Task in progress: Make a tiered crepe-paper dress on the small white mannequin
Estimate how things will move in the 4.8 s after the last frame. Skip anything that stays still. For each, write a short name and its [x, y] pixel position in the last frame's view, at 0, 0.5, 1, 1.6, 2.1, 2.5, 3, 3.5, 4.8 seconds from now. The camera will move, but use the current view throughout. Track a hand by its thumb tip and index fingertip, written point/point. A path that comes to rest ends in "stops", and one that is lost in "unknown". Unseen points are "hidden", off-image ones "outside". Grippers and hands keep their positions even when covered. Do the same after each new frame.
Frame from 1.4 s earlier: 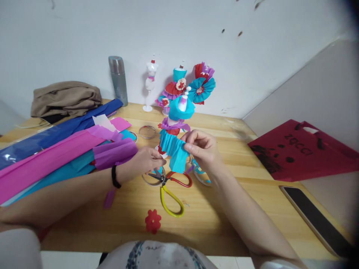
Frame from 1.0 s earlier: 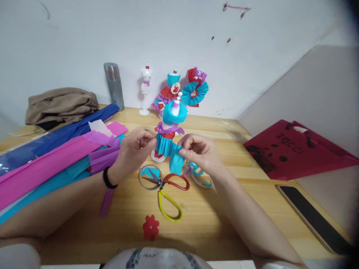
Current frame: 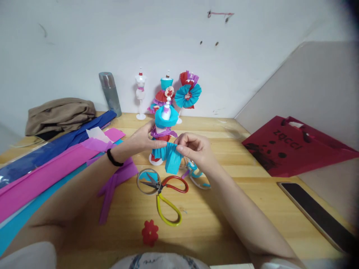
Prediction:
left hand: [168, 143]/[168, 126] [155, 150]/[146, 153] [162, 153]/[153, 158] [158, 152]/[145, 161] [156, 153]/[144, 160] [156, 152]/[144, 160] [156, 153]/[143, 159] [158, 151]/[151, 157] [154, 149]/[146, 158]
right hand: [175, 147]/[183, 153] [177, 146]/[184, 152] [171, 149]/[181, 153] [171, 145]/[182, 149] [173, 142]/[178, 144] [180, 137]/[184, 144] [172, 144]/[173, 139] [167, 156]/[169, 155] [170, 141]/[174, 139]

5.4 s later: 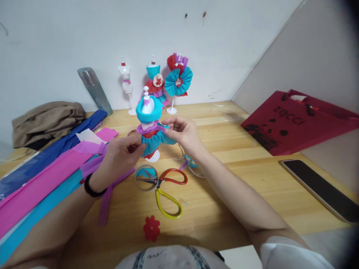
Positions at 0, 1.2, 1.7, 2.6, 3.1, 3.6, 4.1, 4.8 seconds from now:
small white mannequin with teal bodice and purple ruffle: [149, 127] [148, 128] [148, 128] [146, 128] [146, 130] [142, 130] stops
pleated teal crepe-paper strip: [156, 141] [155, 143] [154, 145] [153, 146] [153, 147] [151, 147] [148, 148] [149, 149]
left hand: [143, 145]/[138, 155] [150, 134]/[141, 112] [157, 136]/[150, 121] [154, 136]/[149, 124] [152, 139]/[150, 124] [148, 138]/[145, 123] [143, 138]/[139, 124] [144, 137]/[143, 120]
right hand: [161, 131]/[162, 126] [161, 132]/[159, 128] [160, 133]/[154, 126] [159, 134]/[156, 131] [158, 133]/[159, 133] [158, 129]/[162, 130] [158, 132]/[160, 133] [157, 131]/[159, 132]

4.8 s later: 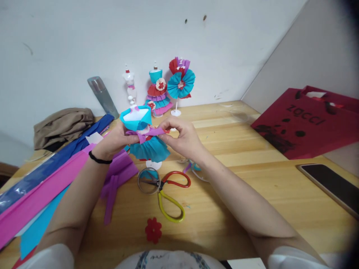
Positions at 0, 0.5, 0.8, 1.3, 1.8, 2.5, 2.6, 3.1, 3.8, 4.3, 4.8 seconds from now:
left hand: [145, 139]/[145, 123] [146, 139]/[147, 122] [147, 139]/[148, 124] [146, 139]/[146, 129] [146, 138]/[147, 127] [152, 136]/[154, 128] [153, 137]/[154, 128] [141, 134]/[142, 133] [137, 143]/[143, 144] [135, 139]/[140, 142] [135, 143]/[139, 144]
right hand: [157, 133]/[159, 134] [152, 132]/[156, 132] [153, 132]/[159, 134] [157, 134]/[162, 134] [159, 136]/[163, 135] [140, 99]/[145, 103] [141, 99]/[147, 104] [143, 95]/[150, 103] [140, 101]/[147, 108] stops

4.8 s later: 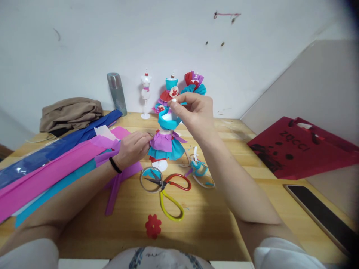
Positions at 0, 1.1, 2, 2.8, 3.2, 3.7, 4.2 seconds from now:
pleated teal crepe-paper strip: [171, 151] [171, 149] [172, 149] [171, 148] [172, 147] [164, 152] [163, 154]
left hand: [149, 140]/[153, 141] [159, 145]/[162, 145] [155, 144]/[152, 149] [175, 103]/[171, 104] [172, 100]/[171, 104] [174, 99]/[172, 103] [176, 99]/[176, 105]
right hand: [168, 101]/[171, 108] [161, 97]/[165, 109] [161, 98]/[164, 109] [172, 109]/[169, 108] [177, 137]/[177, 134] [174, 142]/[173, 145] [175, 142]/[166, 136]

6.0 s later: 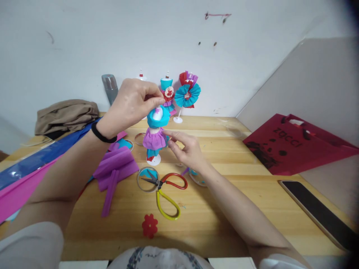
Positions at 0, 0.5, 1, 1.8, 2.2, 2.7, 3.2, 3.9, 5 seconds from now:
pleated teal crepe-paper strip: [154, 152] [153, 142] [150, 139] [149, 141] [149, 140] [150, 141] [150, 141] [150, 139] [147, 140]
left hand: [165, 98]/[161, 104] [166, 94]/[159, 102] [170, 90]/[159, 100] [167, 92]/[161, 101] [168, 92]/[160, 101] [168, 92]/[159, 101] [171, 93]/[161, 101] stops
right hand: [169, 141]/[160, 133] [174, 134]/[172, 136] [163, 136]/[160, 139] [161, 141]/[158, 144] [160, 145]/[157, 147] [162, 146]/[164, 147] [162, 138]/[170, 147] [161, 140]/[163, 143] [153, 142]/[158, 152]

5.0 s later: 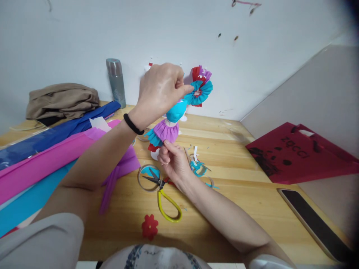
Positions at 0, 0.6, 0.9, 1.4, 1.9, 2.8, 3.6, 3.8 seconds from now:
small white mannequin with teal bodice and purple ruffle: [170, 124] [168, 124] [168, 124] [168, 124] [167, 125] [170, 129] [173, 133] [174, 133]
pleated teal crepe-paper strip: [155, 137] [150, 139] [150, 138] [149, 138] [152, 140] [154, 145] [158, 151] [158, 149]
left hand: [190, 86]/[179, 95] [188, 86]/[177, 94] [187, 85]/[176, 93] [190, 83]/[179, 94] [189, 87]/[175, 98] [152, 102]/[148, 118] [159, 139]/[160, 135] [157, 139]/[155, 134]
right hand: [162, 140]/[166, 152] [156, 143]/[160, 149] [157, 145]/[159, 145] [152, 138]/[158, 147] [162, 143]/[163, 157] [184, 96]/[181, 94] [194, 104]/[189, 101] [195, 104]/[189, 101]

